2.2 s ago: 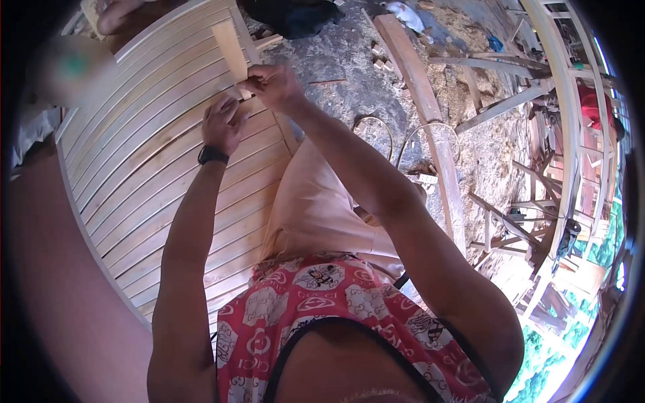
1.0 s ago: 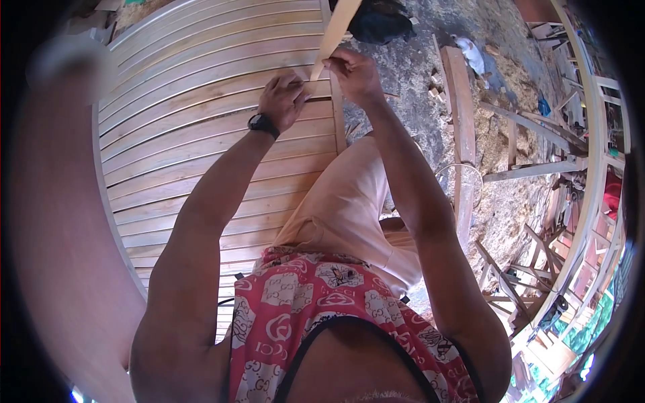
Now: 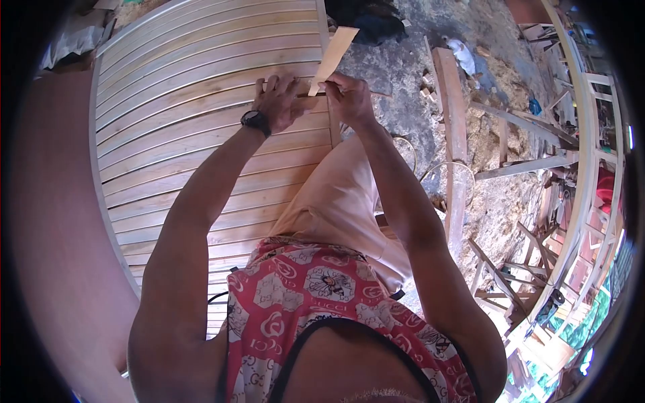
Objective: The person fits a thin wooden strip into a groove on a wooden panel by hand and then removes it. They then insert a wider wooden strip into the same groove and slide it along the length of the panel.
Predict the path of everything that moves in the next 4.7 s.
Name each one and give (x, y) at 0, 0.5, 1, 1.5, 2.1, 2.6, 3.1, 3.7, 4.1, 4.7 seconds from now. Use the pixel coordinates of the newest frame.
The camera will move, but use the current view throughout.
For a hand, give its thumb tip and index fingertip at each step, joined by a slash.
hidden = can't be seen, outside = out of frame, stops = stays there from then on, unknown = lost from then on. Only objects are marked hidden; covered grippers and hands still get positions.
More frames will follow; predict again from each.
thin wooden strip: (334, 56) (333, 57) (336, 56) (339, 53) (347, 39) (343, 73) (342, 84) (341, 85) (340, 83) (355, 96)
left hand: (302, 112)/(298, 79) (305, 111)/(301, 94) (306, 111)/(299, 95) (305, 109)/(300, 95) (304, 109)/(301, 101) (305, 130)/(304, 100) (309, 129)/(304, 102) (308, 125)/(304, 102) (309, 128)/(305, 116) (307, 145)/(302, 119)
right hand: (322, 83)/(324, 83) (320, 82)/(322, 80) (322, 80)/(321, 76) (322, 79)/(321, 75) (328, 72)/(327, 67) (326, 98)/(325, 96) (328, 103)/(323, 97) (325, 106)/(323, 94) (326, 105)/(323, 96) (333, 122)/(331, 116)

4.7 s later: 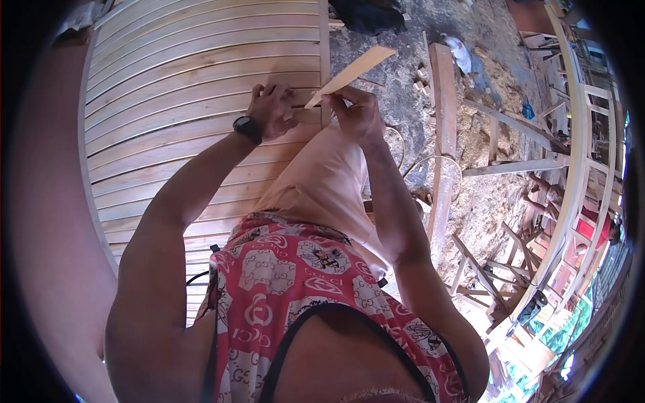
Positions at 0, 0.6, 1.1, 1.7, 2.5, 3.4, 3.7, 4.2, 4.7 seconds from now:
thin wooden strip: (351, 74) (337, 90) (336, 89) (353, 71) (340, 112) (360, 93) (359, 121) (339, 139) (344, 135)
left hand: (297, 122)/(294, 96) (297, 123)/(297, 101) (299, 123)/(294, 97) (295, 132)/(293, 117) (298, 141)/(293, 113) (297, 140)/(299, 131) (293, 141)/(300, 134) (301, 151)/(302, 134) (295, 156)/(302, 133)
right hand: (326, 98)/(325, 92) (319, 100)/(316, 95) (319, 103)/(317, 93) (327, 97)/(326, 91) (320, 121)/(318, 115) (332, 118)/(329, 111) (330, 137)/(328, 131) (323, 145)/(317, 138) (322, 144)/(318, 137)

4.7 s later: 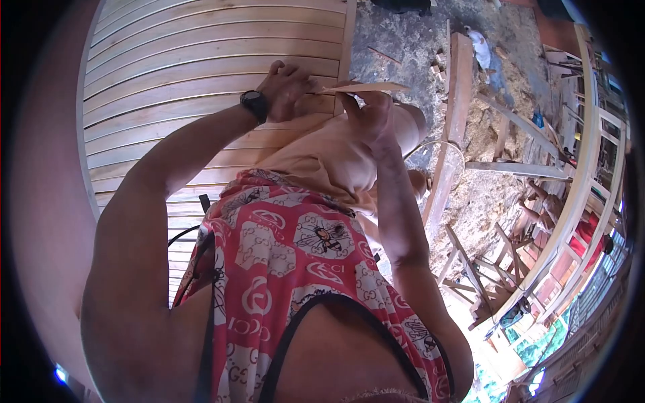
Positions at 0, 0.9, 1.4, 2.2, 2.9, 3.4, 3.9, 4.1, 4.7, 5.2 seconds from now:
thin wooden strip: (365, 88) (352, 95) (337, 95) (332, 81) (340, 92) (325, 98) (310, 86) (321, 87) hidden hidden
left hand: (306, 109)/(316, 86) (307, 109)/(311, 93) (312, 110)/(316, 90) (300, 73)/(300, 55) (304, 63)/(291, 35) (309, 66)/(291, 38) (308, 71)/(292, 36) (314, 78)/(299, 38) (311, 88)/(287, 41) (314, 82)/(294, 41)
right hand: (340, 94)/(337, 86) (334, 102)/(335, 94) (328, 96)/(328, 92) (323, 92)/(326, 88) (329, 91)/(328, 88) (330, 96)/(329, 93) (320, 93)/(326, 91) (324, 101)/(333, 95) (327, 83)/(332, 88) (321, 97)/(330, 92)

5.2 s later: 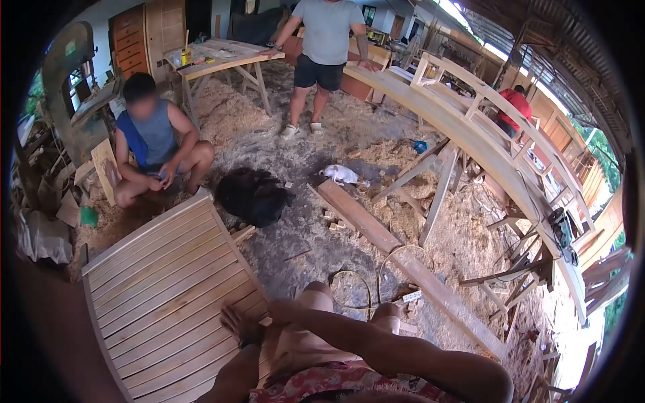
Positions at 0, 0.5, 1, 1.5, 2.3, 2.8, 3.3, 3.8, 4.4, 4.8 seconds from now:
left hand: (261, 320)/(232, 306) (256, 318)/(231, 306) (255, 319)/(230, 308) (246, 316)/(230, 307) (242, 312)/(227, 304) unknown
right hand: (273, 324)/(276, 317) (267, 322)/(274, 316) (271, 318)/(278, 316) (275, 325)/(275, 319) (290, 344)/(282, 333) unknown

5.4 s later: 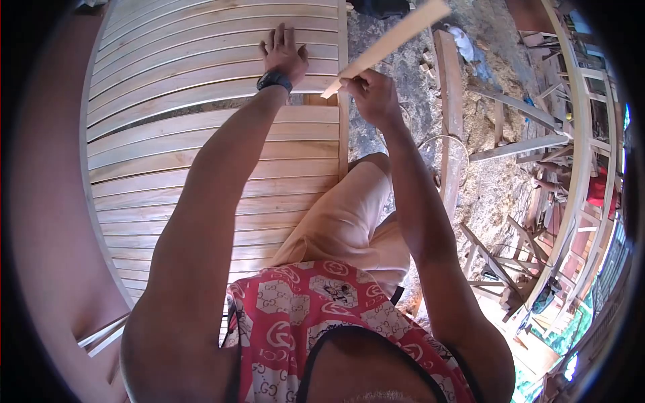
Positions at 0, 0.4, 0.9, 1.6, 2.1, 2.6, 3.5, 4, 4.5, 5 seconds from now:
thin wooden strip: (386, 45) (377, 67) (367, 63) (355, 69) (357, 65) (355, 62) (374, 78) (358, 103) (357, 98) (357, 95)
left hand: (300, 44)/(291, 27) (302, 98)/(303, 85) (309, 116)/(303, 86) (307, 114)/(305, 101) (306, 105)/(307, 96) (306, 106)/(306, 97) (308, 110)/(303, 98) (306, 139)/(306, 99) (305, 137)/(307, 101) (306, 128)/(305, 102)
right hand: (343, 78)/(342, 75) (337, 85)/(338, 79) (329, 85)/(327, 81) (327, 83)/(325, 79) (329, 82)/(325, 78) (328, 83)/(325, 78) (341, 97)/(335, 92) (333, 105)/(329, 99) stops

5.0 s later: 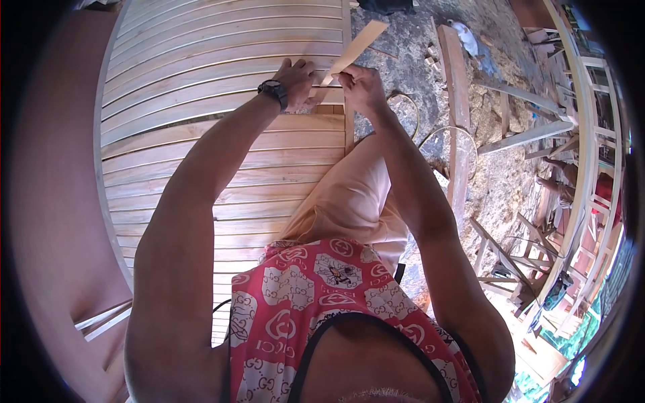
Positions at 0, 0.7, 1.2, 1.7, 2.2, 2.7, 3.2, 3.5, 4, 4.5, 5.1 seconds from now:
thin wooden strip: (355, 49) (355, 49) (365, 33) (360, 78) (358, 76) (357, 73) (356, 73) (373, 64) (364, 98) stops
long pale wooden slat: (202, 133) (202, 133) (202, 133) (211, 129) (211, 124) stops
long pale wooden slat: (186, 152) (186, 152) (186, 152) (186, 152) (186, 152) (186, 152) (186, 152) (186, 152) (216, 167) (212, 163) (210, 160)
left hand: (313, 103)/(312, 80) (313, 100)/(314, 79) (315, 104)/(315, 101) (314, 127)/(318, 99) (314, 124)/(317, 99) (313, 119)/(316, 100) (320, 119)/(313, 110) (317, 131)/(311, 113) (316, 144)/(315, 115) (318, 136)/(310, 116) (315, 135)/(311, 117)
right hand: (338, 74)/(333, 70) (338, 76)/(335, 70) (343, 65)/(342, 62) (340, 95)/(338, 92) (339, 96)/(336, 90) (340, 93)/(336, 87) (342, 93)/(338, 85) (347, 93)/(346, 89) (345, 115)/(342, 109) stops

